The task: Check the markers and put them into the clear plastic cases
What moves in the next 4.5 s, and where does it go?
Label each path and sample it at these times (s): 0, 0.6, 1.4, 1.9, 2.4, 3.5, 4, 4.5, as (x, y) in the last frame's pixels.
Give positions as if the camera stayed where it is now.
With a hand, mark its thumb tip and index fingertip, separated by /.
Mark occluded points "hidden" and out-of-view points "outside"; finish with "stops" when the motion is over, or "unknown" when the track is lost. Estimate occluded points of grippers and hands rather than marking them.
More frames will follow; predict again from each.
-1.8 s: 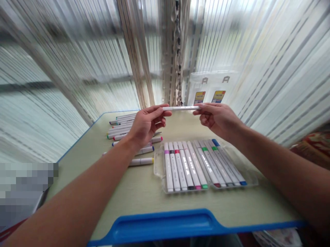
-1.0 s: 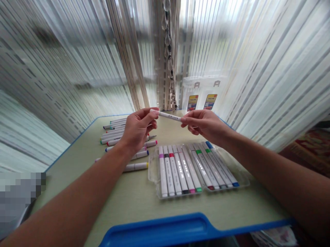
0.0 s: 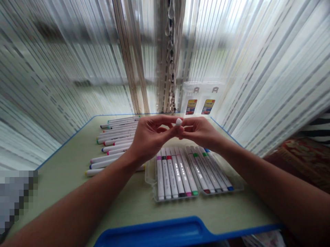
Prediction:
white marker with lime green cap: (179, 124) (181, 128) (180, 130) (179, 129) (175, 119) (177, 128) (175, 137) (174, 139)
left hand: (186, 131)/(184, 123) (190, 137)/(190, 127) (190, 139)/(190, 128) (187, 136)/(187, 125) (170, 121)/(167, 115) (172, 134)/(173, 132) (171, 136)/(176, 134) (171, 136)/(176, 135)
right hand: (175, 137)/(175, 132) (178, 137)/(178, 130) (177, 134)/(177, 129) (176, 131)/(179, 127) (182, 123)/(182, 119) (176, 135)/(175, 123) (173, 144)/(171, 138) (172, 145)/(171, 141)

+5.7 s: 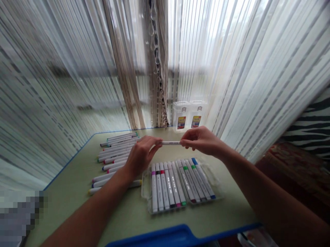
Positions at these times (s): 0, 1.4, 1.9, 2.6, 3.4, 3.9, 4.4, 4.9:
white marker with lime green cap: (172, 143) (209, 173) (207, 172) (207, 173) hidden hidden hidden hidden
left hand: (161, 146)/(164, 144) (221, 199)/(223, 192) (220, 195)/(221, 191) (220, 197)/(222, 193) (152, 217)/(156, 203) (154, 215)/(156, 204) stops
right hand: (177, 146)/(181, 146) (204, 168)/(199, 155) (202, 169)/(196, 159) (203, 170)/(196, 159) (154, 168)/(153, 165) (154, 167)/(154, 167) (163, 164)/(157, 166) (167, 162)/(161, 165)

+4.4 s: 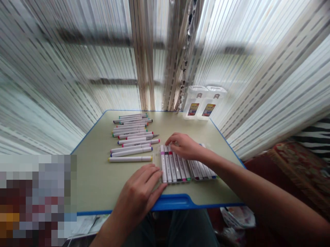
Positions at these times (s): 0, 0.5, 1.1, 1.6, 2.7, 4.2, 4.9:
left hand: (164, 182)/(165, 174) (163, 183)/(165, 174) (164, 183)/(165, 174) (178, 182)/(179, 172) (187, 179)/(188, 172) (198, 177)/(195, 170) (197, 176)/(196, 170)
right hand: (172, 146)/(165, 147) (175, 144)/(169, 146) (179, 143)/(173, 146) (178, 146)/(173, 146) (181, 142)/(178, 145) (191, 138)/(189, 144) (193, 139)/(192, 145)

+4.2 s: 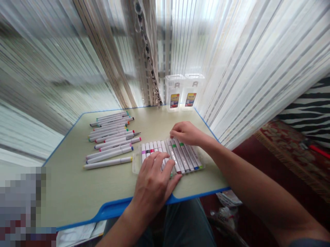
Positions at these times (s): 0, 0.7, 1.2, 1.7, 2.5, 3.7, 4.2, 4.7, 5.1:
white marker with lime green cap: (195, 154) (195, 154) (195, 154) (195, 154) (195, 154) (195, 154) (193, 141) hidden hidden
clear plastic marker case: (170, 157) (170, 157) (170, 157) (170, 157) (170, 157) (170, 157) (168, 154) (172, 146) (170, 144)
left hand: (177, 172)/(174, 165) (177, 171)/(175, 165) (180, 170)/(178, 165) (182, 169)/(181, 164) (185, 168)/(183, 163) (130, 174)/(125, 162) (136, 174)/(130, 155) (165, 175)/(165, 148) (166, 174)/(168, 148)
right hand: (172, 133)/(171, 139) (175, 133)/(175, 139) (177, 131)/(178, 137) (179, 128)/(181, 135) (182, 127)/(185, 135) (203, 138)/(202, 136) (200, 138)/(202, 131) (169, 161)/(185, 127) (172, 155)/(179, 129)

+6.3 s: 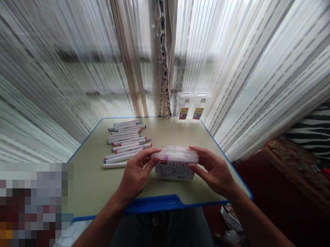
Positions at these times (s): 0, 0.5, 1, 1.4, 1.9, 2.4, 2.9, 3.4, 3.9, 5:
clear plastic marker case: (175, 163) (176, 164) (175, 162) (176, 161) (177, 169) (177, 166) (176, 168) (179, 166) (179, 173) (182, 173)
left hand: (160, 158)/(162, 151) (159, 160)/(161, 153) (158, 161)/(162, 155) (158, 158)/(162, 154) (163, 162)/(166, 156) (163, 167)/(162, 150) (162, 161)/(165, 160) (163, 160)/(166, 160) (168, 166)/(166, 166) (161, 171)/(165, 171)
right hand: (190, 166)/(188, 150) (191, 167)/(188, 155) (192, 165)/(188, 156) (192, 163)/(188, 153) (173, 162)/(168, 148) (179, 166)/(177, 146) (198, 163)/(188, 158) (192, 165)/(191, 152) (184, 168)/(188, 163) (201, 170)/(193, 167)

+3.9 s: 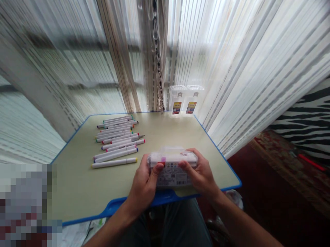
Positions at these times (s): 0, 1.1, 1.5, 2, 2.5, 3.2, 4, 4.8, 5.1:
clear plastic marker case: (173, 169) (176, 168) (170, 168) (172, 164) (147, 126) (159, 130) (160, 130) (164, 131) (164, 131)
left hand: (161, 162)/(160, 163) (155, 168)/(159, 167) (150, 160)/(155, 162) (159, 157)/(159, 150) unknown
right hand: (178, 163)/(182, 157) (195, 164)/(187, 162) (186, 168)/(182, 159) (183, 154)/(179, 152) (159, 136)/(153, 129) (172, 127)/(168, 124) (174, 130)/(168, 127) (174, 127)/(171, 127) (176, 126)/(172, 123)

